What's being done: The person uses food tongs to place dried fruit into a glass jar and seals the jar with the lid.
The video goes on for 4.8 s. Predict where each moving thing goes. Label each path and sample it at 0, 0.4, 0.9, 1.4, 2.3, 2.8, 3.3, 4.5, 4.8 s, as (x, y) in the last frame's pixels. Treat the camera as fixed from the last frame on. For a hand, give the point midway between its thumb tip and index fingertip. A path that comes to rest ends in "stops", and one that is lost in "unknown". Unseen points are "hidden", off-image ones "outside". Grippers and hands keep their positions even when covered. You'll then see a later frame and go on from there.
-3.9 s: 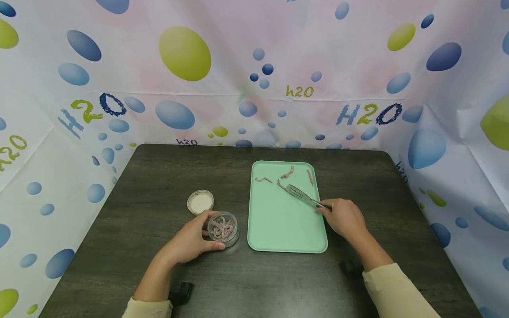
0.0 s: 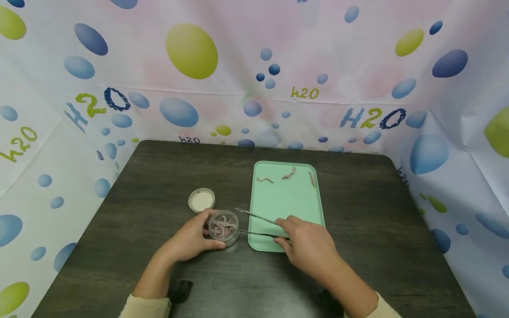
metal food tongs: (258, 225) (269, 219) (280, 208) (303, 192) (316, 189) (316, 191) (318, 189) stops
right hand: (275, 234) (283, 228) (293, 219) (314, 205) (322, 201) (321, 203) (323, 202) (332, 205) (333, 204)

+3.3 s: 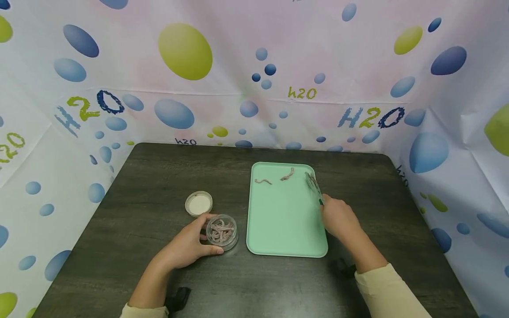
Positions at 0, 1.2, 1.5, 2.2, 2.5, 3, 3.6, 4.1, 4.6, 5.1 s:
metal food tongs: (317, 190) (318, 191) (319, 191) (308, 192) (296, 194) (269, 208) (247, 230) (245, 231) (251, 226) (258, 218)
dried fruit strip: (309, 179) (304, 179) (302, 178) (287, 177) (273, 180) (241, 195) (218, 220) (216, 223) hidden hidden
right hand: (322, 203) (331, 206) (332, 205) (322, 205) (312, 208) (286, 222) (264, 242) (261, 243) (266, 237) (272, 229)

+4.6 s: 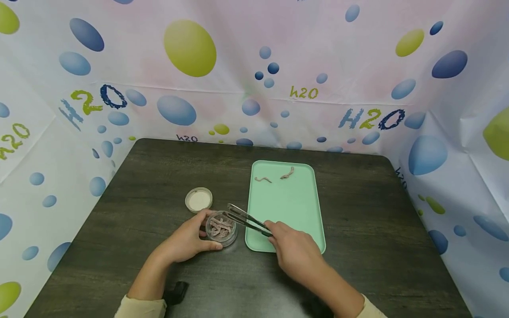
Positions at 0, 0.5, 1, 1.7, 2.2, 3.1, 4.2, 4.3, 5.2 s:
metal food tongs: (251, 223) (258, 215) (267, 210) (282, 195) (287, 190) (288, 191) (292, 189) (292, 189) (269, 205)
dried fruit strip: (263, 178) (263, 178) (263, 178) (263, 178) (263, 178) (262, 180) (265, 179) (264, 179) (236, 202)
right hand: (266, 233) (272, 227) (280, 221) (296, 207) (299, 200) (298, 198) (305, 199) (305, 199) (287, 215)

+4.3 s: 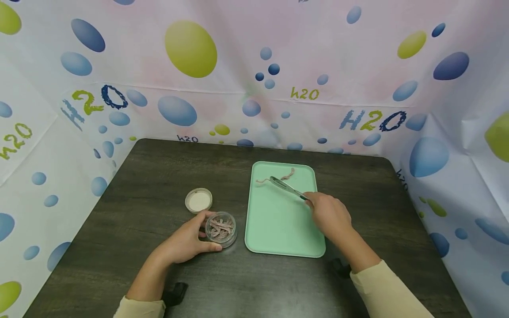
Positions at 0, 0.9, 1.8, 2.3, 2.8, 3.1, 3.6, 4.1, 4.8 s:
metal food tongs: (292, 190) (269, 207) (256, 224) (261, 211) (274, 196) (279, 193) (291, 187) (297, 187) (296, 188)
dried fruit strip: (264, 180) (235, 203) (222, 224) hidden hidden hidden hidden hidden hidden
right hand: (305, 200) (287, 217) (278, 229) (278, 220) (289, 207) (293, 204) (304, 198) (305, 199) (302, 206)

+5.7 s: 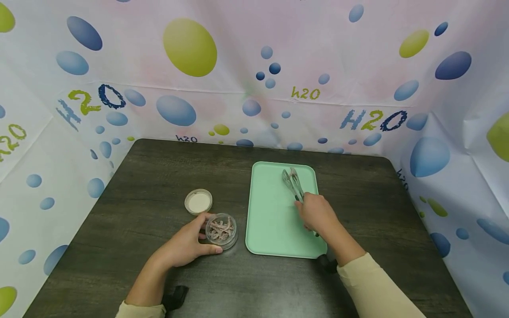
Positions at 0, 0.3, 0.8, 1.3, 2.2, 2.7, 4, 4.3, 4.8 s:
metal food tongs: (297, 188) (299, 187) (303, 188) (303, 188) (301, 190) (287, 198) (250, 228) (249, 228) (256, 227)
dried fruit strip: (290, 175) (289, 173) (286, 174) (286, 175) (274, 176) (256, 185) (220, 225) hidden hidden
right hand: (298, 207) (304, 207) (310, 203) (312, 203) (311, 204) (300, 213) (274, 235) stops

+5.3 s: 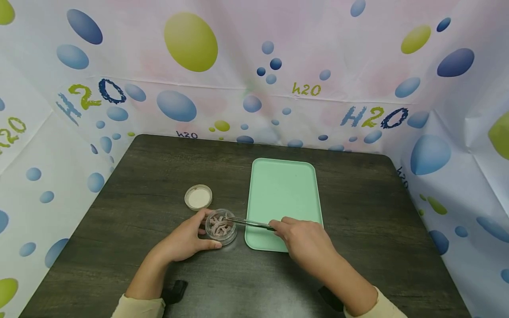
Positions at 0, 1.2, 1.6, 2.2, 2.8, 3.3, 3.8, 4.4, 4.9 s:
metal food tongs: (254, 223) (255, 223) (253, 225) (262, 215) (302, 188) (338, 189) (355, 205) (358, 210) (358, 210)
right hand: (272, 234) (272, 233) (270, 234) (276, 226) (311, 203) (345, 203) (363, 217) (368, 223) (368, 219)

